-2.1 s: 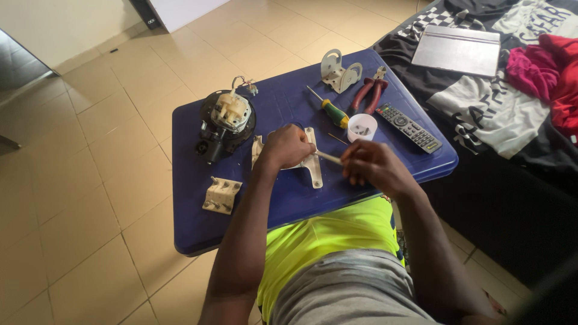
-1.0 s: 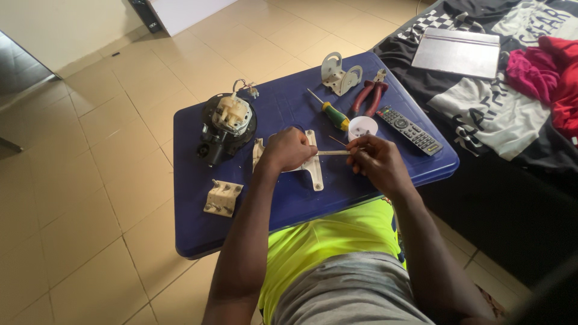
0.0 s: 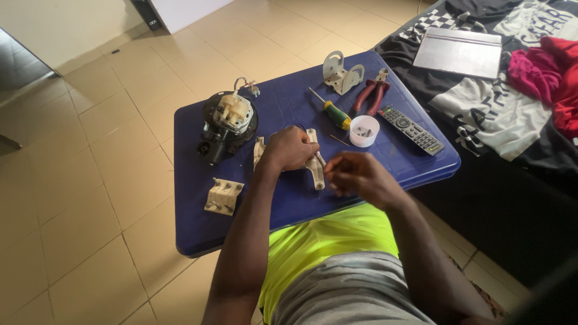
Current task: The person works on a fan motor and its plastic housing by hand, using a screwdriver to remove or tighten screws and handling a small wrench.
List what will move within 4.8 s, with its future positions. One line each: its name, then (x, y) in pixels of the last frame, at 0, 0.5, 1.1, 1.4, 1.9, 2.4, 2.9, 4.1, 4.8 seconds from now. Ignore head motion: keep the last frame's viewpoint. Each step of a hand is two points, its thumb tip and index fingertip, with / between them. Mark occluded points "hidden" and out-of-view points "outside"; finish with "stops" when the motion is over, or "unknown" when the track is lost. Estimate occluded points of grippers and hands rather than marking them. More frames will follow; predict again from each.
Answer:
small silver wrench: (326, 170) (340, 151) (320, 172) (333, 165) (339, 150) (327, 170) (339, 155) (318, 172) (340, 148)
right hand: (330, 179)/(327, 175) (354, 149)/(351, 146) (323, 184)/(322, 181) (343, 173)/(335, 174) (355, 150)/(350, 145) (331, 182)/(325, 174) (355, 159)/(346, 157) (316, 183)/(318, 182) (354, 146)/(351, 140)

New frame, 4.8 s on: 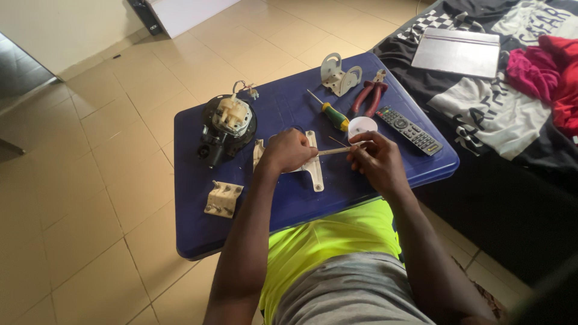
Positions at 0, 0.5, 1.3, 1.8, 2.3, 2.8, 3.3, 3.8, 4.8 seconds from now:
small silver wrench: (339, 151) (334, 169) (339, 155) (335, 168) (334, 166) (339, 153) (321, 176) (337, 158) (331, 169)
right hand: (353, 149)/(350, 143) (344, 174)/(341, 166) (353, 154)/(350, 148) (346, 174)/(344, 172) (343, 176)/(338, 170) (352, 150)/(349, 149) (320, 187)/(323, 185) (348, 157)/(341, 158) (341, 180)/(332, 174)

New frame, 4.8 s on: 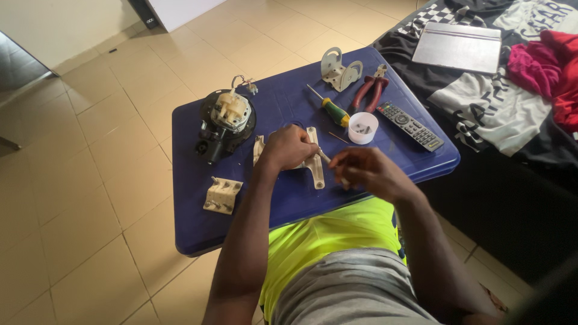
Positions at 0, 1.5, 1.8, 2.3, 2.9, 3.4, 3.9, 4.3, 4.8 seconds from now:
small silver wrench: (331, 164) (331, 166) (339, 150) (336, 163) (334, 159) (339, 149) (327, 168) (328, 167) (338, 148)
right hand: (341, 175)/(332, 169) (341, 172)/(336, 165) (355, 145)/(351, 145) (346, 169)/(345, 167) (345, 167)/(340, 165) (354, 144)/(350, 142) (333, 180)/(328, 174) (332, 175)/(329, 180) (353, 144)/(348, 142)

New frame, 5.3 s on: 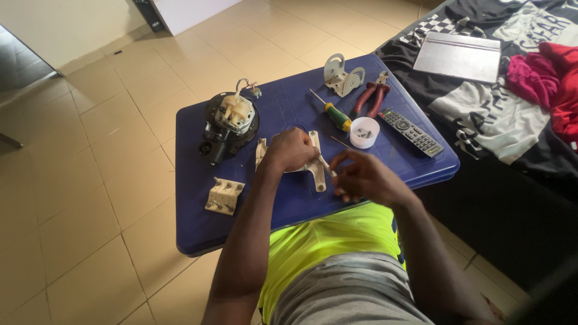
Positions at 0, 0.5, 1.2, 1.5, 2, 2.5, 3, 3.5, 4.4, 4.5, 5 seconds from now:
small silver wrench: (331, 171) (334, 165) (341, 154) (335, 168) (332, 168) (341, 148) (340, 149) (326, 172) (341, 156) (342, 152) (331, 170)
right hand: (335, 181)/(331, 172) (340, 179)/(334, 175) (356, 150)/(356, 147) (345, 177)/(342, 172) (342, 181)/(335, 176) (359, 146)/(355, 140) (356, 144)/(354, 138) (327, 187)/(326, 183) (357, 154)/(350, 152) (357, 149)/(351, 148) (336, 180)/(336, 178)

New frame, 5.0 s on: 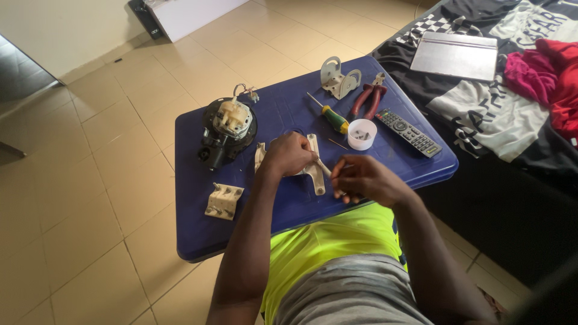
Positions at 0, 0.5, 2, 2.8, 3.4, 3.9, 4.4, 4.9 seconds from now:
small silver wrench: (330, 174) (331, 172) (334, 171) (339, 156) (327, 176) (338, 165) (340, 159) (325, 177)
right hand: (335, 184)/(335, 181) (339, 180)/(334, 178) (344, 184)/(337, 181) (353, 154)/(348, 151) (330, 188)/(331, 186) (349, 171)/(343, 170) (356, 154)/(349, 156) (329, 190)/(329, 188)

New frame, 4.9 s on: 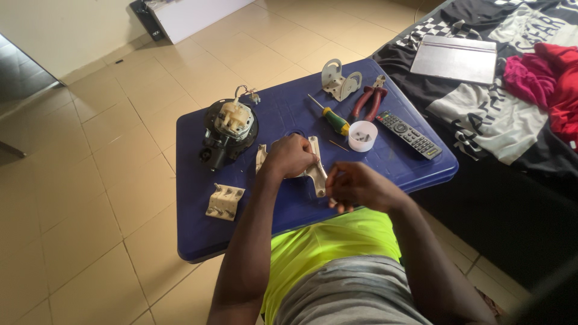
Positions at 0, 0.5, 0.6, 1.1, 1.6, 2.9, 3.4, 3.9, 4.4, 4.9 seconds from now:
small silver wrench: (326, 178) (338, 166) (340, 161) (340, 157) (340, 163) (335, 170) (340, 157) (325, 179) (338, 166) (340, 156)
right hand: (329, 191)/(329, 190) (353, 173)/(343, 173) (356, 162)/(346, 164) (353, 156)/(345, 156) (355, 165)/(348, 162) (345, 178)/(341, 174) (353, 153)/(350, 153) (326, 191)/(325, 189) (351, 170)/(342, 171) (355, 154)/(352, 149)

